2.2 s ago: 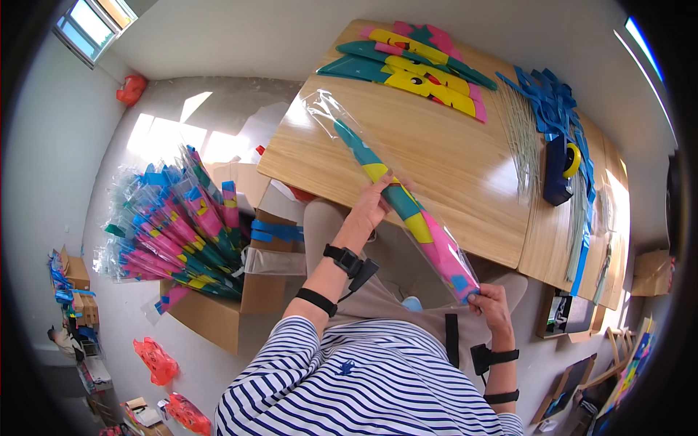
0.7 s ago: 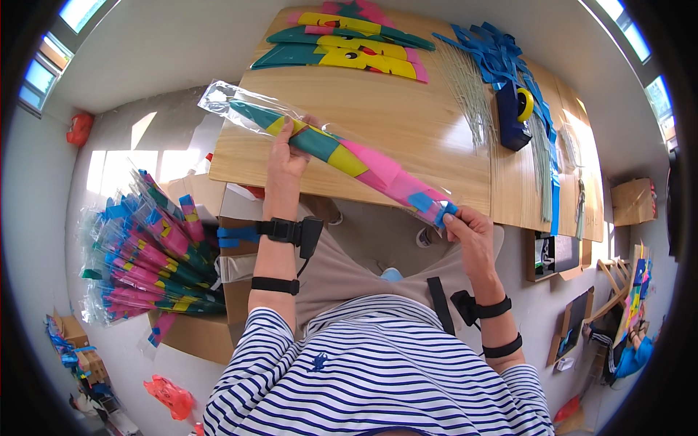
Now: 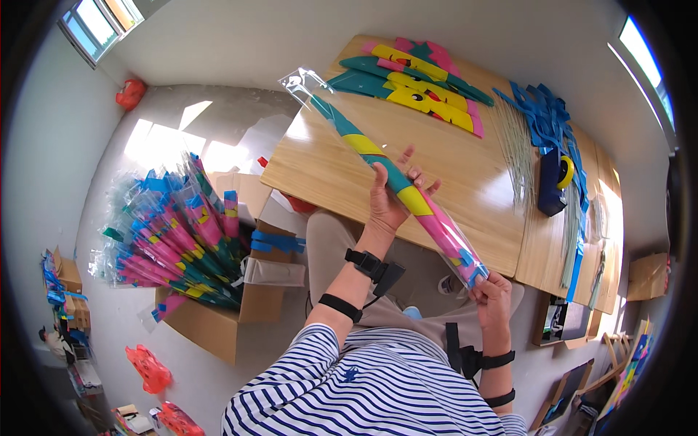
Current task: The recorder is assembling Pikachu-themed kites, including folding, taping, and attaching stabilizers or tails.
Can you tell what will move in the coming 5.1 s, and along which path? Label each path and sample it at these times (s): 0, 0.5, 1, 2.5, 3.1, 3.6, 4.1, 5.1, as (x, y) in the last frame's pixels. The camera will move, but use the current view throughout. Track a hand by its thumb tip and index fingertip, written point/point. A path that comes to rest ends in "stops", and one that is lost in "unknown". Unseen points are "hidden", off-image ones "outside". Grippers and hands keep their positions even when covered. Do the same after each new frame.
rolled Pikachu kite: (406, 194) (399, 188) (401, 193) (393, 110) (366, 119) (360, 126) stops
clear plastic sleeve: (393, 180) (393, 181) (401, 193) (439, 109) (378, 137) (367, 141) stops
left hand: (369, 164)/(413, 149) (381, 166)/(421, 156) (356, 150)/(398, 147) (323, 134)/(347, 129) (344, 110)/(328, 100) (381, 188)/(380, 165) (388, 205)/(388, 176) (387, 204)/(388, 177)
right hand: (479, 278)/(477, 278) (474, 270)/(470, 267) (481, 264)/(475, 266) (594, 93)/(590, 114) (436, 218)/(431, 225) (415, 221)/(417, 217) (403, 226)/(400, 225) (407, 228)/(407, 226)

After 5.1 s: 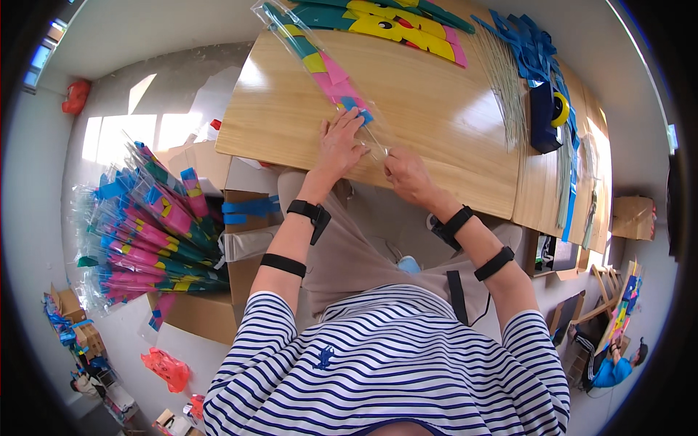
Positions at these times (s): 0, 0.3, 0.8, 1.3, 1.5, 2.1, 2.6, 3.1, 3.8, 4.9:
thin clear adhesive backing strip: (385, 154) (422, 198) (406, 202) (404, 213) (402, 202) (396, 213) (395, 190) (393, 203) (363, 182) hidden
left hand: (364, 149)/(362, 118) (364, 150)/(362, 118) (402, 205)/(401, 188) (394, 203)/(393, 197) (396, 204)/(393, 197) (391, 199)/(391, 192) (375, 174)/(377, 168) (379, 180)/(386, 177) (361, 171)/(354, 169) (374, 182)/(372, 169)
right hand: (392, 174)/(392, 173) (424, 222)/(424, 220) (410, 214)/(408, 212) (415, 208)/(414, 202) (410, 210)/(409, 198) (407, 219)/(405, 215) (409, 199)/(406, 198) (392, 214)/(387, 208) (413, 222)/(414, 214) (400, 168)/(404, 157)

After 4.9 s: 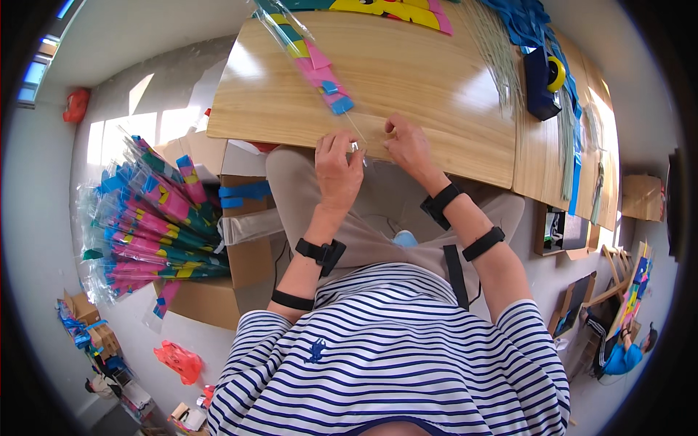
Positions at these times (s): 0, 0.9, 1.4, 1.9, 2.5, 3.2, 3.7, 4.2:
left hand: (359, 152)/(355, 139) (335, 117)/(326, 98) (343, 115)/(329, 90) (351, 116)/(341, 89) (350, 120)/(346, 101) (365, 146)/(362, 146) (362, 144)/(357, 146) (380, 169)/(375, 153)
right hand: (389, 139)/(391, 127) (389, 142)/(393, 136) (398, 143)/(404, 140) (420, 138)/(425, 135) (400, 130)/(387, 120) (413, 127)/(387, 120) (394, 128)/(397, 126) (389, 132)/(396, 129)

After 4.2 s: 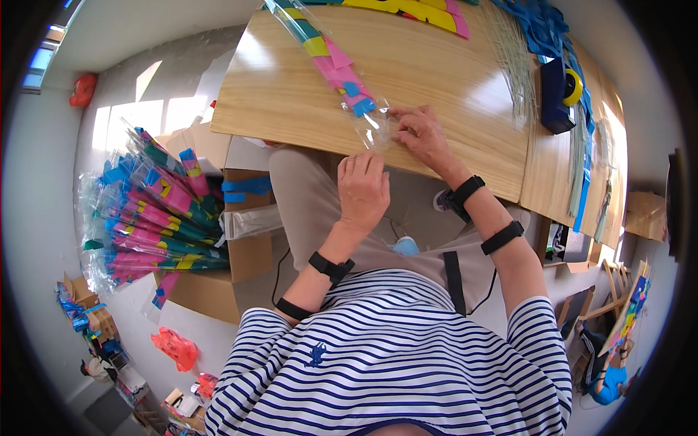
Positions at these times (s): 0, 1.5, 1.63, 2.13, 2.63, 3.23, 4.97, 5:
rolled Pikachu kite: (322, 52) (319, 60) (316, 65) (280, 98) (137, 331) (175, 264) hidden hidden
clear plastic sleeve: (333, 66) (327, 74) (325, 79) (293, 116) (131, 342) (167, 266) hidden hidden
left hand: (386, 175)/(382, 159) (380, 185)/(380, 156) (358, 161)/(345, 142) (306, 129)/(294, 106) (123, 345)/(122, 339) (178, 252)/(178, 252) (286, 153)/(284, 112) (287, 153)/(284, 111)
right hand: (398, 137)/(405, 134) (392, 160)/(390, 136) (394, 168)/(390, 155) (384, 245)/(380, 232) (374, 225)/(377, 223) (389, 228)/(395, 227) outside outside

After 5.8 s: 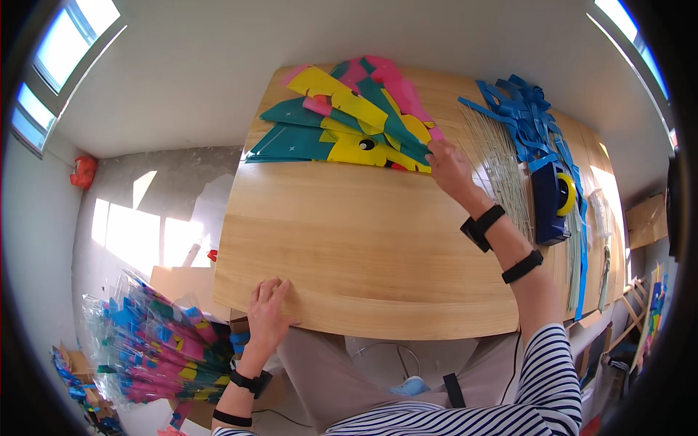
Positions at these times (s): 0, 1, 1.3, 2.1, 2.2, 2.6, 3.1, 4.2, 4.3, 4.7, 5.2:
Pikachu kite sheet: (360, 111) (354, 285) (349, 273) (361, 306) (355, 320) (400, 361) (341, 298) (346, 253) (344, 256) stops
left hand: (294, 320)/(287, 285) (376, 329)/(386, 308) (378, 329)/(387, 309) (387, 294)/(400, 293) (377, 303)/(391, 304) (353, 395)/(386, 399) unknown
right hand: (432, 156)/(430, 153) (433, 298)/(442, 280) (431, 280)/(439, 267) (426, 315)/(429, 306) (434, 333)/(439, 309) (495, 353)/(495, 310) (536, 253)/(536, 245) (462, 314)/(461, 309) (464, 315)/(464, 308) (476, 306)/(481, 291) (476, 292)/(485, 273)

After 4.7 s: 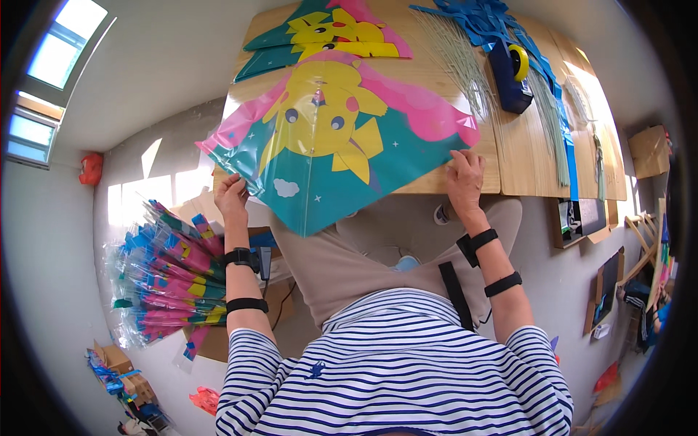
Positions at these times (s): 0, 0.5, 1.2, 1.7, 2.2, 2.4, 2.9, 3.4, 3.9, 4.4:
Pikachu kite sheet: (314, 125) (316, 129) (316, 130) (316, 128) (315, 125) (316, 117) (334, 86) (325, 95) stops
left hand: (242, 180)/(237, 175) (242, 181)/(235, 174) (239, 182)/(232, 174) (237, 177)/(229, 165) (235, 168)/(229, 155) (233, 149)/(229, 137) (267, 88)/(263, 70) (294, 146)/(282, 120) (330, 188)/(325, 161) (329, 188)/(325, 162)
right hand: (453, 170)/(454, 152) (453, 160)/(456, 139) (453, 158)/(456, 139) (452, 158)/(458, 140) (451, 160)/(456, 141) (451, 168)/(455, 148) (419, 195)/(433, 169) (430, 197)/(437, 173) (503, 134)/(507, 132) (511, 129)/(512, 126)

